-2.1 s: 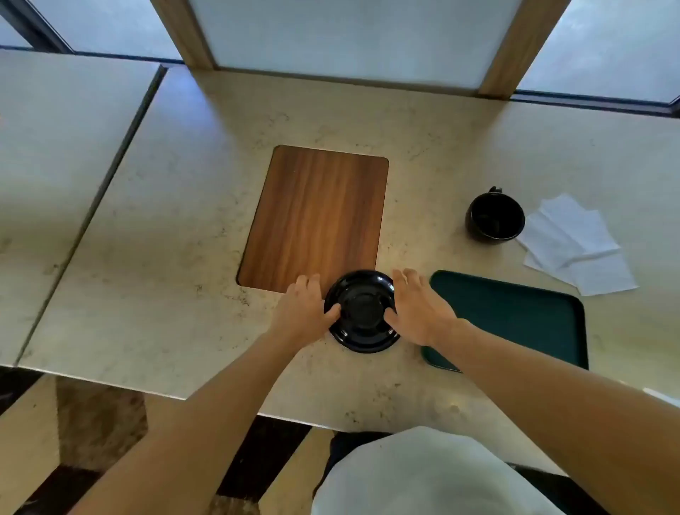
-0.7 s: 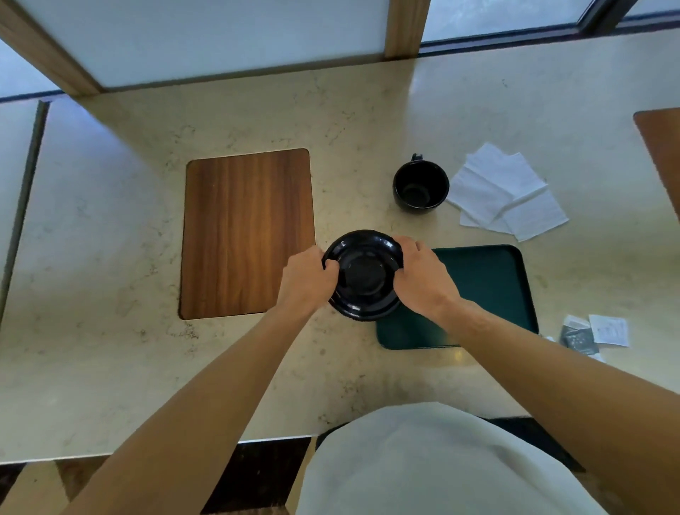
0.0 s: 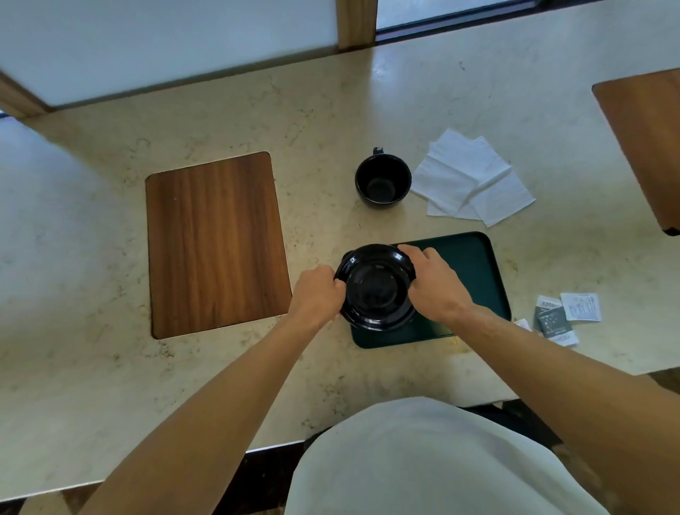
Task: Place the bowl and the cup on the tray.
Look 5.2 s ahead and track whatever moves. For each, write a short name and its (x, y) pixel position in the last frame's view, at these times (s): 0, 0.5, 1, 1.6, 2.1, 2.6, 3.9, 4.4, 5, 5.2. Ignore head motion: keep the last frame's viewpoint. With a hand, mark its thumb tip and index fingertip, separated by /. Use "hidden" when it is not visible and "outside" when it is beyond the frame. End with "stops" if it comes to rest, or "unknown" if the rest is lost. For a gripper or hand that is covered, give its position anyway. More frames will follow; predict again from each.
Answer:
black cup with handle: (382, 179) (382, 179) (382, 179) (382, 179) (385, 181) (384, 181) (381, 272) (382, 276) stops
left hand: (334, 280)/(336, 292) (336, 279)/(338, 294) (336, 276)/(337, 292) (344, 207)/(337, 202) (361, 174)/(367, 168) (365, 178)/(374, 172) (358, 276)/(348, 261) (360, 284)/(347, 275) stops
right hand: (411, 276)/(398, 244) (417, 276)/(403, 240) (414, 269)/(402, 238) (411, 200)/(417, 184) (402, 190)/(401, 173) (401, 195)/(402, 173) (407, 264)/(397, 245) (404, 255)/(388, 246) (402, 255)/(390, 251) (402, 256)/(391, 253)

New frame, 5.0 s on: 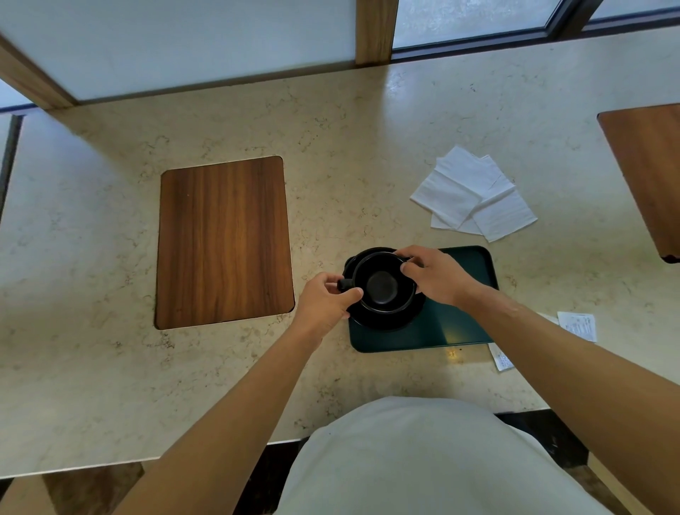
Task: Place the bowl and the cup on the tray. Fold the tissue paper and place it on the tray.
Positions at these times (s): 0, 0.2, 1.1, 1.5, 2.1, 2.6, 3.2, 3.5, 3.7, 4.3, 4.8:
white tissue paper: (454, 187) (454, 187) (454, 187) (454, 187) (454, 187) (454, 187) (459, 194) (460, 195) (462, 193) (468, 185) (467, 240)
left hand: (359, 289)/(347, 280) (360, 290)/(348, 283) (359, 291)/(346, 283) (355, 260)/(337, 256) (438, 220)/(437, 215) (454, 189)/(454, 190) (461, 189)/(465, 186) (460, 187)/(460, 186) (462, 186)/(461, 185) (469, 180)/(470, 177) (458, 221)/(461, 221)
right hand: (404, 263)/(393, 258) (404, 264)/(393, 260) (406, 273)/(398, 266) (423, 262)/(418, 254) (481, 233)/(471, 229) (488, 205)/(485, 203) (472, 193)/(478, 192) (474, 192)/(477, 194) (472, 192)/(478, 190) (476, 184)/(473, 182) (489, 220)/(482, 223)

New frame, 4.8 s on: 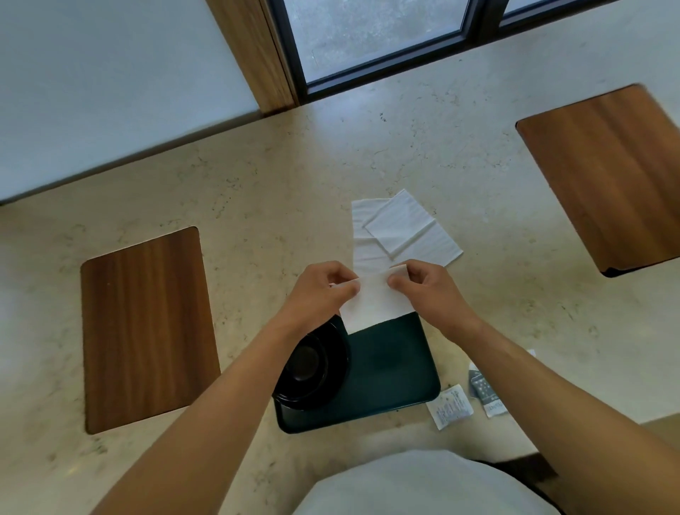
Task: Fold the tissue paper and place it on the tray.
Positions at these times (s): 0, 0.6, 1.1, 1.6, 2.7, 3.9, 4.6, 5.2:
white tissue paper: (375, 301) (381, 331) (384, 332) (386, 332) (385, 338) stops
white tissue paper: (413, 234) (413, 234) (413, 234) (413, 234) (413, 234) (408, 241) (388, 273) (377, 307)
left hand: (358, 286)/(361, 286) (362, 313)/(364, 314) (357, 312)/(362, 311) (356, 311)/(357, 299) (369, 276)/(368, 275) (390, 249)/(388, 252) (369, 267)/(366, 266) (349, 284)/(348, 287)
right hand: (392, 278)/(385, 283) (395, 308)/(399, 319) (397, 305)/(413, 324) (403, 303)/(413, 306) (416, 273)/(417, 272) (426, 234)/(427, 231) (406, 268)/(401, 261) (391, 291)/(387, 289)

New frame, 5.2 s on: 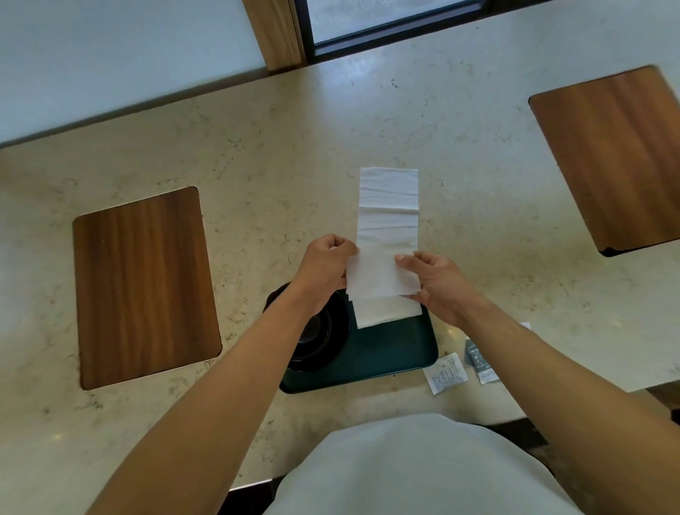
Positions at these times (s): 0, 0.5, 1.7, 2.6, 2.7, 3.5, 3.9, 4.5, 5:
white tissue paper: (381, 274) (389, 283) (385, 298) (386, 299) (386, 299) (384, 304) stops
white tissue paper: (389, 208) (389, 208) (389, 208) (389, 208) (389, 208) (389, 208) (389, 208) (392, 210) (402, 224)
left hand: (356, 249)/(354, 252) (366, 266)/(368, 263) (356, 275)/(356, 279) (355, 278)/(351, 278) (355, 278)/(351, 278) (372, 261)/(357, 266) (381, 210)/(381, 197) (374, 207)/(375, 209) (378, 218)/(378, 219)
right hand: (397, 258)/(392, 257) (401, 268)/(402, 264) (408, 289)/(412, 297) (411, 282)/(415, 286) (412, 282)/(414, 284) (414, 262)/(419, 256) (416, 218)/(414, 208) (415, 211)/(413, 209) (392, 231)/(388, 214)

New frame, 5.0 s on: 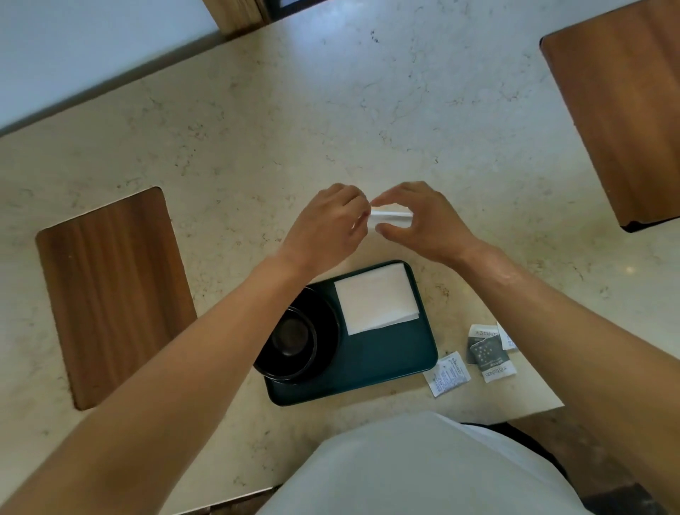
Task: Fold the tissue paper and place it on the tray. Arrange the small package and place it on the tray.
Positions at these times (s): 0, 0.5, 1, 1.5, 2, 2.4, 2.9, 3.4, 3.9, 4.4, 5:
white tissue paper: (389, 218) (380, 271) (377, 297) (376, 300) (377, 299) (377, 299) (375, 299) (374, 298) (378, 302) stops
left hand: (361, 215)/(361, 215) (360, 254)/(357, 253) (352, 279)/(354, 280) (350, 278)/(348, 283) (348, 277)/(348, 282) (348, 277)/(338, 285) (353, 282)/(338, 263) (354, 280)/(344, 258) (380, 307)/(372, 268) (420, 352)/(418, 314) (416, 382)/(417, 349)
right hand: (378, 227)/(373, 207) (390, 258)/(388, 251) (398, 285)/(400, 289) (399, 287)/(402, 302) (399, 284)/(402, 294) (397, 283)/(408, 291) (394, 288)/(402, 279) (397, 285)/(403, 275) (398, 300)/(409, 265) (459, 333)/(464, 306) (452, 383)/(445, 348)

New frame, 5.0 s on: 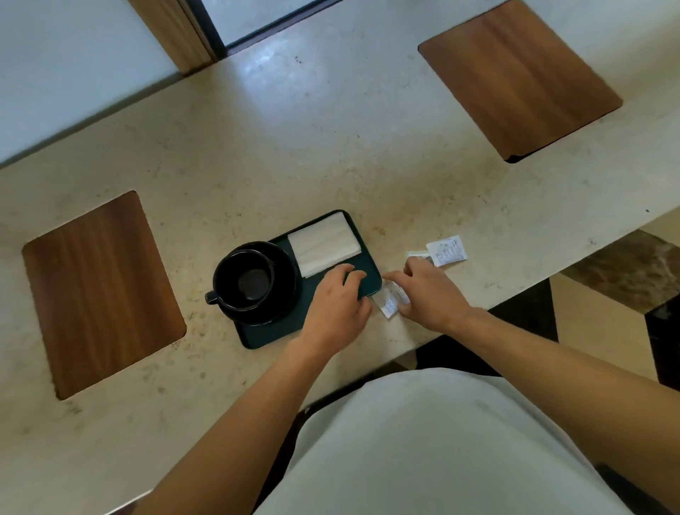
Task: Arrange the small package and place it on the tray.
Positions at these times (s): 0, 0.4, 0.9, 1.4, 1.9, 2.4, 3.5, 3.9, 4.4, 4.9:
small gray and white packet: (390, 299) (401, 303) (422, 273) (401, 284) (386, 293) (388, 293) (397, 280) hidden hidden hidden
small gray and white packet: hidden hidden hidden hidden (424, 272) (427, 274) (409, 286) (397, 296) (390, 296) (391, 302)
small gray and white packet: hidden hidden hidden hidden (417, 261) (417, 261) (417, 261) (417, 261) (418, 268) (420, 277)
left hand: (363, 296)/(360, 271) (387, 301)/(374, 282) (414, 273)/(420, 272) (398, 282)/(405, 276) (383, 287)/(385, 283) (385, 287)/(384, 283) (403, 298)/(403, 278) (400, 299)/(400, 285) (387, 304)/(389, 287) (387, 310)/(390, 292)
right hand: (398, 301)/(388, 275) (411, 300)/(408, 289) (422, 272)/(428, 266) (416, 279)/(410, 273) (426, 283)/(417, 251) (422, 280)/(420, 269) (414, 280)/(420, 280) (404, 289)/(415, 294) (416, 275)/(411, 247) (419, 258)/(413, 260)

